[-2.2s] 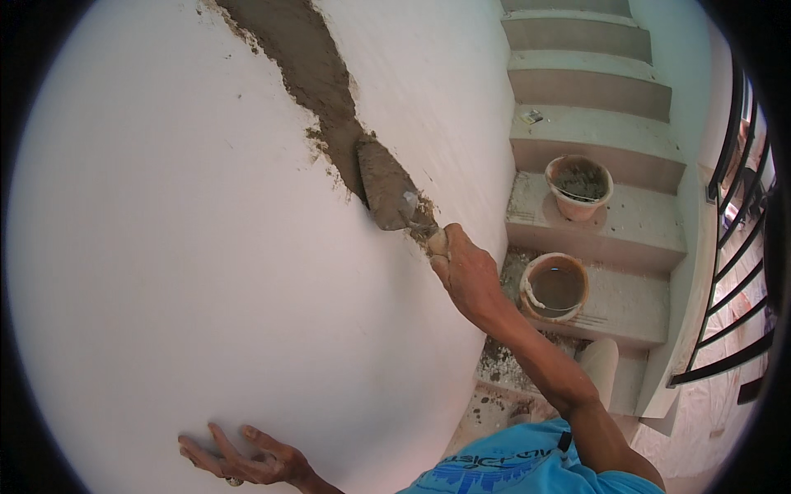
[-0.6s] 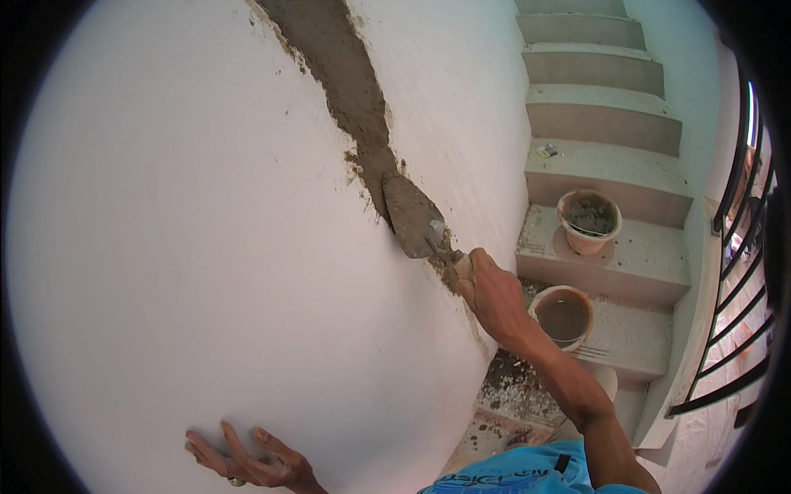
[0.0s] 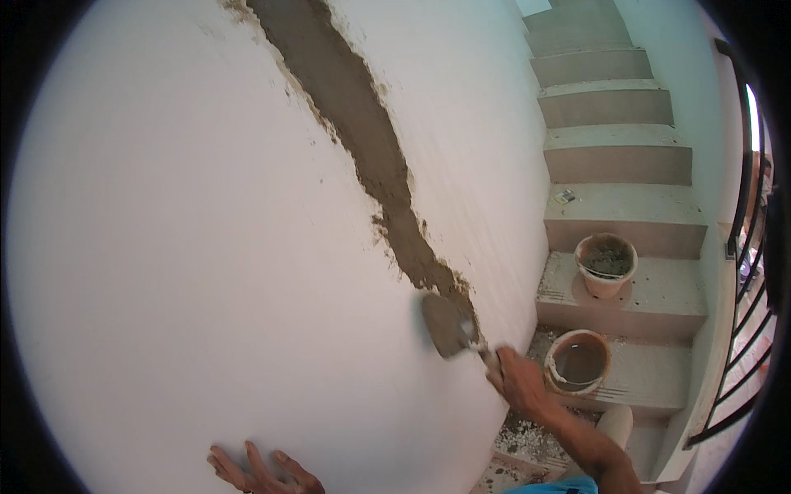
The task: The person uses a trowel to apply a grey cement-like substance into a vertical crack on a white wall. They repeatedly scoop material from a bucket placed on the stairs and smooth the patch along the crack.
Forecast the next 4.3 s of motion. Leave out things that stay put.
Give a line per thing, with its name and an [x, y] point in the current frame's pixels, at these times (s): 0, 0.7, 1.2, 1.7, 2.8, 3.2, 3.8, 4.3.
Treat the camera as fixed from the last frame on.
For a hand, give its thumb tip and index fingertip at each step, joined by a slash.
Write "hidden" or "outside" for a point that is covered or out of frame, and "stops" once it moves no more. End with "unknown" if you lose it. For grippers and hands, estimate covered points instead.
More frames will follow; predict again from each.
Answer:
metal trowel with wooden handle: [455, 331] [515, 424] [500, 427] [505, 427] [519, 397] [465, 315] [413, 268] [438, 221]
left hand: [275, 450]/[248, 439] [279, 433]/[239, 412] [338, 329]/[307, 280] [308, 228]/[292, 154] [333, 387]/[323, 341] [274, 460]/[224, 448] unknown
right hand: [488, 377]/[498, 356] [527, 453]/[529, 440] [526, 449]/[524, 436] [537, 448]/[526, 439] [547, 423]/[540, 416] [503, 357]/[495, 323] [462, 319]/[455, 273] [488, 274]/[483, 234]

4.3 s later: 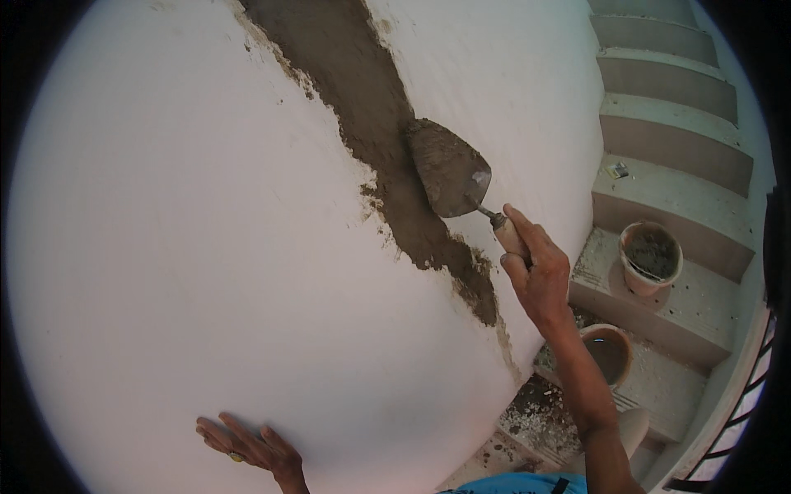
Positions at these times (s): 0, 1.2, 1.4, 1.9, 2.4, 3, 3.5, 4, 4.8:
metal trowel with wooden handle: [460, 184] [388, 110] [387, 85] [364, 86] [371, 92] [396, 89] [404, 126] [407, 124] [397, 119]
right hand: [513, 257]/[513, 207] [472, 143]/[473, 124] [466, 129]/[468, 109] [458, 121]/[458, 100] [462, 126]/[464, 105] [485, 124]/[483, 104] [489, 151]/[486, 132] [488, 156]/[489, 136] [479, 152]/[479, 133]

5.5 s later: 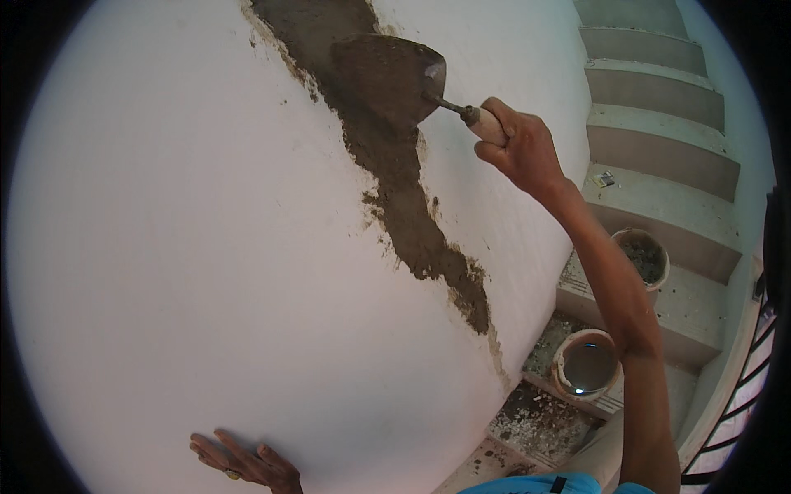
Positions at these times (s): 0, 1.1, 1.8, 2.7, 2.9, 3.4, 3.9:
metal trowel with wooden handle: [408, 86] [381, 105] [371, 108] [379, 114] [382, 140] [464, 210] [388, 65]
right hand: [482, 143]/[486, 123] [467, 140]/[467, 122] [462, 140]/[459, 118] [467, 145]/[466, 125] [471, 160]/[467, 139] [499, 279]/[510, 257] [463, 124]/[471, 100]

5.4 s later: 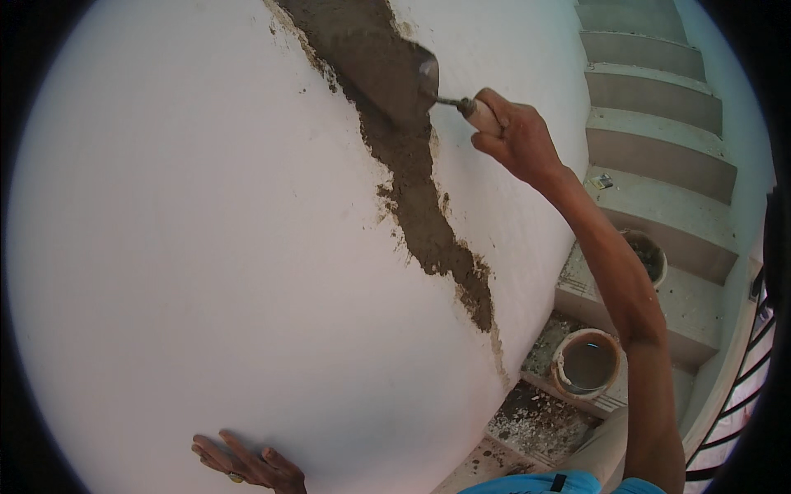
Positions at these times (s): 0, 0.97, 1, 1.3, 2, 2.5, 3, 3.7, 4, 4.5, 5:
metal trowel with wooden handle: [405, 82] [393, 114] [394, 127] [403, 137] [410, 156] [406, 165] [434, 261] [434, 199] [446, 189] [452, 156] [594, 367]
right hand: [479, 134]/[482, 113] [472, 146]/[472, 121] [473, 153]/[473, 128] [485, 162]/[481, 143] [487, 186]/[486, 167] [484, 191]/[486, 171] [497, 250]/[499, 234] [482, 264]/[495, 242] [504, 254]/[518, 231] [510, 237]/[522, 213] [620, 387]/[626, 375]

